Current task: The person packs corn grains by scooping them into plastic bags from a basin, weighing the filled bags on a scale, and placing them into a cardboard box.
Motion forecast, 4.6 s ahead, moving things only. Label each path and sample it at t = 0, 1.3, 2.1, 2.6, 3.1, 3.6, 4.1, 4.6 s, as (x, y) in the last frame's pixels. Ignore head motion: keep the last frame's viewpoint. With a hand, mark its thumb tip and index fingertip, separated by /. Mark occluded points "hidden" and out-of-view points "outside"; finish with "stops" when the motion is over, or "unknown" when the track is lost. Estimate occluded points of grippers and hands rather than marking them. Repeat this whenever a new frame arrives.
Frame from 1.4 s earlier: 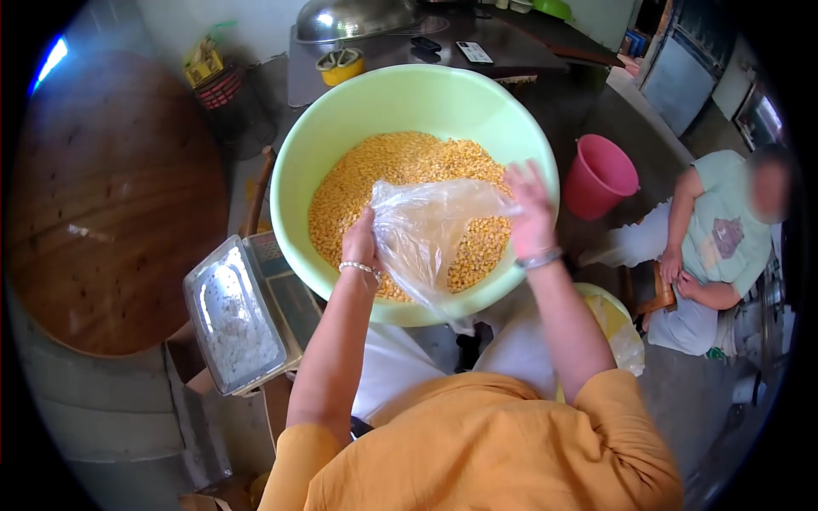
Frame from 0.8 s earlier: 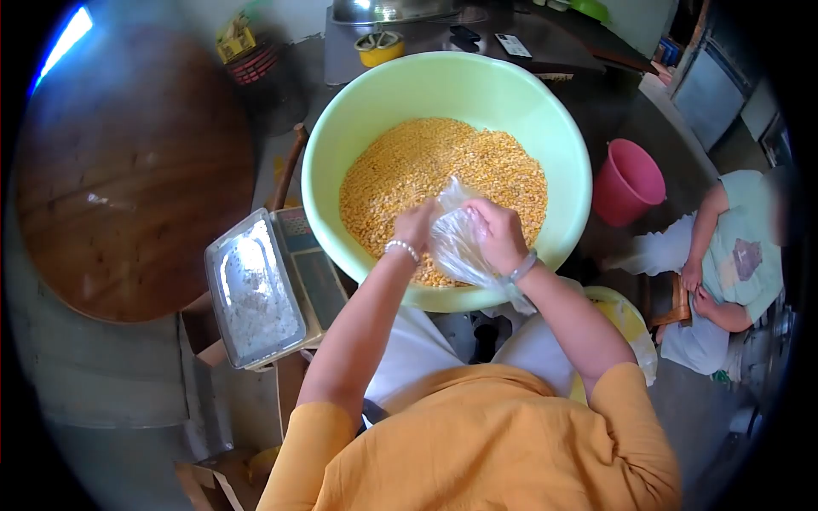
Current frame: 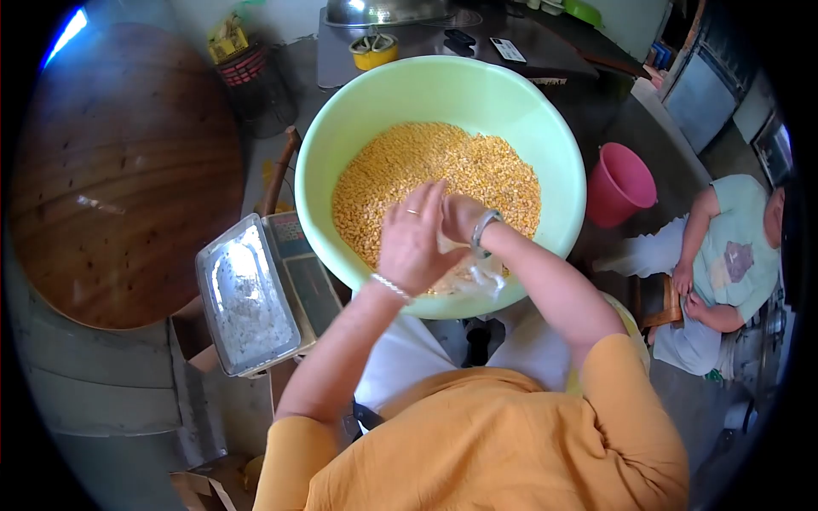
clear plastic bag: (468, 264) (440, 253) (437, 251) (440, 255) (440, 249) (452, 247) (447, 248) (445, 249)
left hand: (448, 239)/(431, 183) (409, 241)/(397, 241) (417, 239)/(409, 220) (400, 234)/(394, 236) (392, 240)/(388, 238) (405, 250)/(391, 221) (404, 249)/(390, 218) (379, 250)/(380, 233)
right hand: (441, 223)/(449, 223) (435, 252)/(426, 246) (415, 199)/(425, 200) (415, 208)/(421, 217) (431, 248)/(426, 247) (461, 198)/(455, 197) (472, 223)/(477, 223) (474, 184)/(477, 196)

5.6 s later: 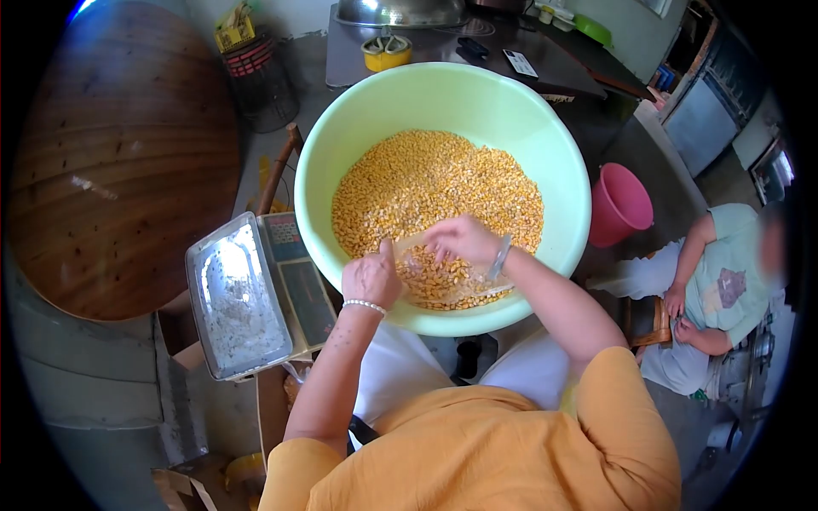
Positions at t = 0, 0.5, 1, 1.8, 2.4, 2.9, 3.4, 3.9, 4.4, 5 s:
left hand: (388, 268)/(384, 248) (396, 272)/(389, 240) (389, 265)/(386, 247) (387, 263)/(388, 256) (387, 264)/(387, 254) (404, 269)/(392, 248) (387, 266)/(386, 249) (387, 259)/(385, 252) (387, 264)/(388, 248) (411, 270)/(394, 238)
right hand: (440, 241)/(427, 242) (467, 231)/(477, 225) (465, 226)/(475, 232) (447, 235)/(455, 241) (454, 268)/(444, 269) (466, 226)/(471, 220) (470, 217)/(472, 224) (407, 252)/(411, 257) (465, 213)/(455, 214) (477, 244)/(478, 245)

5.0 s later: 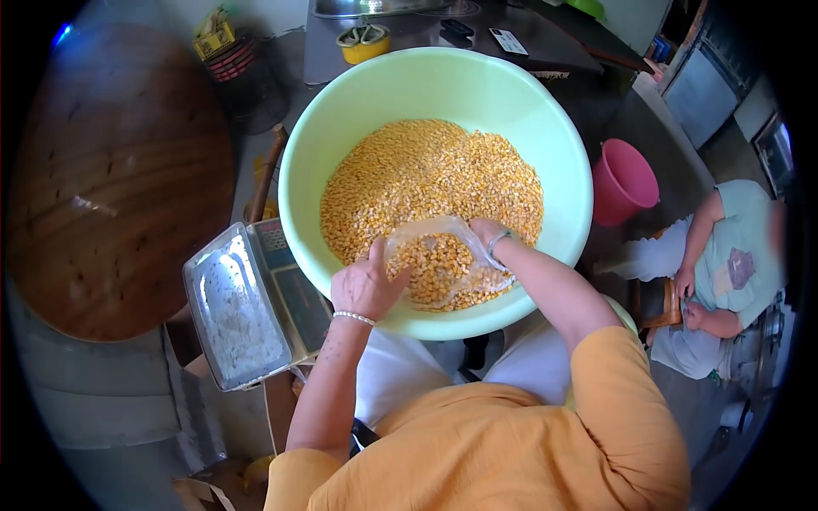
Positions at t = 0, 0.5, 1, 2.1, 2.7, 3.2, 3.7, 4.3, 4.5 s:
clear plastic bag: (442, 262) (442, 262) (431, 265) (444, 263) (439, 261) (436, 269) (425, 268) (437, 260) (436, 262)
left hand: (401, 273)/(381, 241) (383, 272)/(376, 247) (385, 272)/(378, 251) (412, 301)/(407, 287) (397, 294)/(403, 287) (384, 291)/(403, 284) (408, 306)/(383, 304) (376, 278)/(374, 248) (376, 273)/(365, 235)
right hand: (473, 237)/(476, 237) (471, 208)/(476, 216) (424, 238)/(431, 243) (459, 214)/(454, 198) (460, 221)/(472, 225) (429, 237)/(436, 243) (419, 238)/(418, 239) (479, 230)/(480, 225) (477, 239)/(480, 235)

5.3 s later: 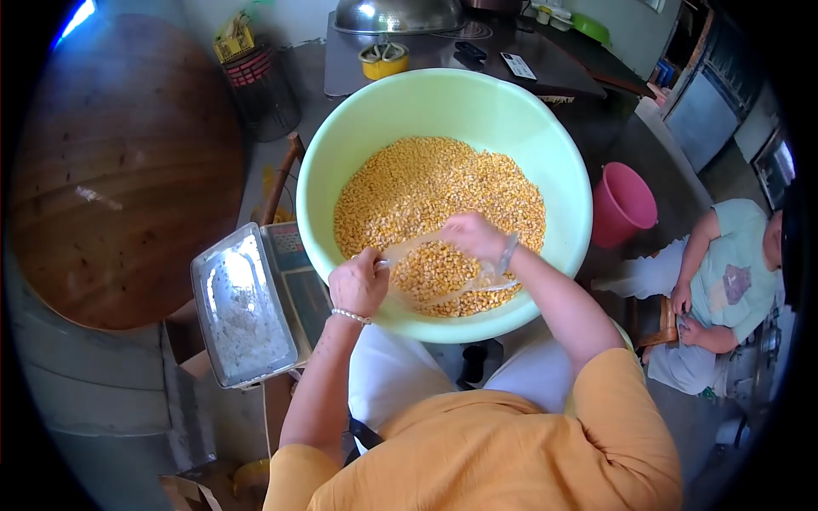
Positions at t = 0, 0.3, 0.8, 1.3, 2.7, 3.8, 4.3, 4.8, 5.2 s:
right hand: (440, 237)/(445, 243) (385, 273)/(386, 273) (478, 223)/(474, 217) (469, 246)/(479, 246) (482, 221)/(481, 221) (470, 210)/(475, 221) (420, 255)/(418, 254) (502, 245)/(508, 243) (490, 246)/(500, 249)

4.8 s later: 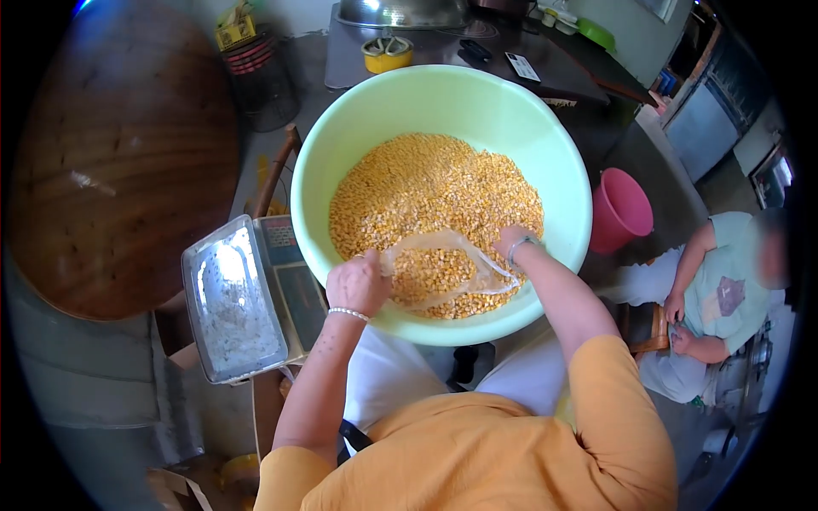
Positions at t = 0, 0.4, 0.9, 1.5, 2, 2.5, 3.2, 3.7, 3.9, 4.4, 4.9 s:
clear plastic bag: (438, 270) (440, 269) (441, 268) (441, 270) (441, 258) (438, 268) (433, 274) (449, 276) (467, 262) (448, 250) (316, 226)
left hand: (382, 273)/(372, 269) (384, 273)/(373, 268) (382, 271)/(373, 269) (386, 271)/(382, 255) (481, 281)/(473, 268) (457, 286)/(462, 270) (395, 277)/(394, 266) (402, 281)/(398, 268) (423, 265)/(423, 261) (394, 235)/(394, 248) (243, 219)/(248, 220)
right hand: (499, 247)/(505, 245) (487, 248)/(497, 251) (474, 208)/(479, 225) (486, 240)/(497, 239) (485, 267)/(476, 235) (471, 250)/(469, 249) (400, 292)/(386, 281) (487, 289)/(491, 272) (524, 247)/(520, 250) (519, 205)/(511, 210) (378, 100)/(366, 121)

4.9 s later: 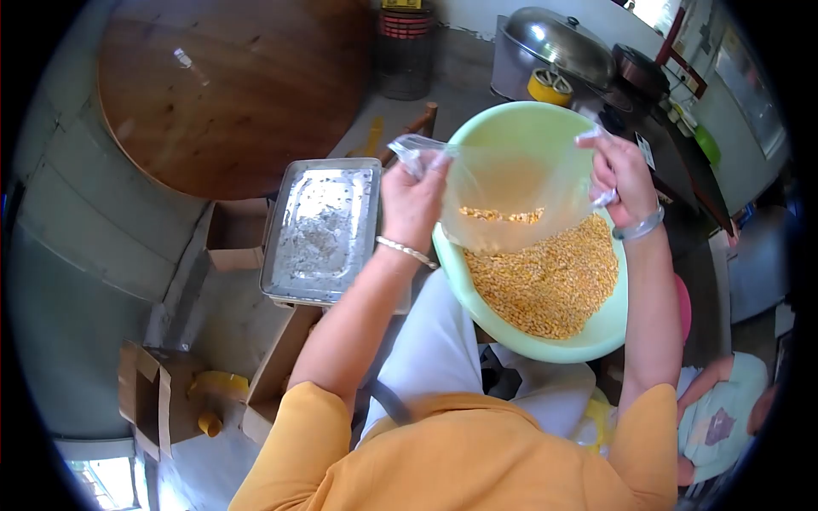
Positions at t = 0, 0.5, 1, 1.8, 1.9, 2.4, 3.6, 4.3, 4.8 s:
clear plastic bag: (505, 198) (315, 196) (300, 225) (318, 220) (322, 219) stops
left hand: (444, 158)/(445, 161) (261, 187)/(262, 190) (284, 223)/(287, 213) (323, 195)/(318, 178) (334, 212)/(331, 197) (499, 349)/(504, 342) (516, 262)/(512, 249) (532, 260)/(513, 272) (432, 170)/(437, 193)
right hand: (594, 135)/(580, 145) (367, 143)/(359, 157) (320, 202)/(303, 189) (379, 232)/(355, 221) (403, 249)/(384, 240) (552, 307)/(550, 302) (546, 311)/(548, 312) stops

